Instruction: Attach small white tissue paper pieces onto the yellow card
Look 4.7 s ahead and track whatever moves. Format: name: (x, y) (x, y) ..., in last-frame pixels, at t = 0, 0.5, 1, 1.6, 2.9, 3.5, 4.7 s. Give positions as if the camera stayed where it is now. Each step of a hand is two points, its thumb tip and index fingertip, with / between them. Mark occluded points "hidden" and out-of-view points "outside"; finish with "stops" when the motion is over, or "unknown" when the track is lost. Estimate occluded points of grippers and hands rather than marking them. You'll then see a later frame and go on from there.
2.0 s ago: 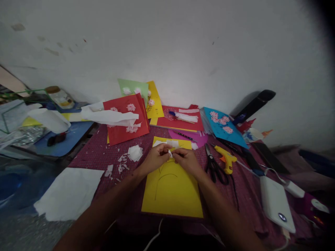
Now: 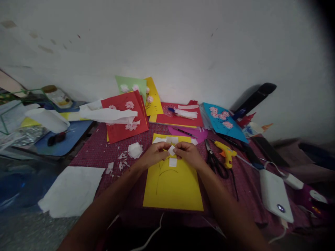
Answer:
small white tissue paper square: (173, 162) (173, 162) (172, 163) (169, 153) (169, 151) (170, 152) (167, 153)
small white tissue paper square: (172, 150) (145, 142) (135, 149) stops
left hand: (171, 154)/(174, 150) (142, 142)/(143, 144) (134, 142)/(134, 137) (170, 157)/(170, 160) (167, 153)/(167, 154) (157, 150)/(156, 150) (166, 151)/(166, 150)
right hand: (174, 150)/(175, 151) (176, 158)/(175, 159) (177, 160)/(177, 161) (172, 151)/(174, 151) (174, 149)/(173, 153) (175, 151)/(174, 152) (172, 152)/(171, 149)

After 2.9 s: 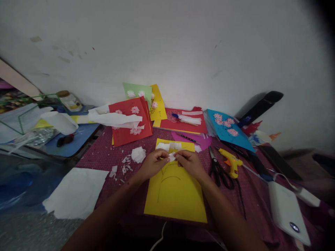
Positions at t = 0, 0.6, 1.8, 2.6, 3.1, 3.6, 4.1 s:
left hand: (169, 158)/(170, 160) (160, 155)/(159, 155) (169, 157)/(169, 155) (170, 158)/(170, 158) stops

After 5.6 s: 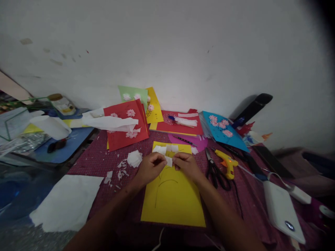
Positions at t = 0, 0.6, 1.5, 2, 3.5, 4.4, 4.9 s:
small white tissue paper square: hidden hidden (173, 158) (168, 173) stops
left hand: (165, 161)/(165, 162) (169, 163)/(169, 163) (164, 158)/(163, 160) (161, 157)/(158, 159) (167, 160)/(164, 160) (168, 162)/(168, 161) (168, 162)/(168, 161)
right hand: (174, 159)/(174, 165) (171, 162)/(172, 167) (177, 157)/(177, 161) (176, 166)/(174, 169) (170, 166)/(171, 168) stops

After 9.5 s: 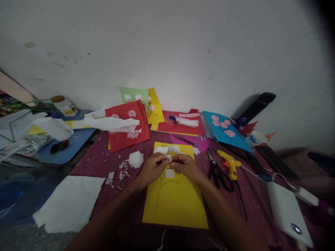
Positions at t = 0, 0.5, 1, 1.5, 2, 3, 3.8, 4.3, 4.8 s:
left hand: (168, 161)/(171, 162) (168, 162)/(171, 163) (168, 162)/(171, 164) (168, 162)/(172, 164) (168, 161)/(167, 153) (170, 161)/(168, 166) (169, 161)/(170, 163) stops
right hand: (171, 165)/(171, 164) (171, 164)/(170, 164) (171, 163)/(171, 165) (172, 162)/(172, 166) (173, 164)/(174, 165) (181, 153)/(181, 155) (175, 162)/(173, 163) stops

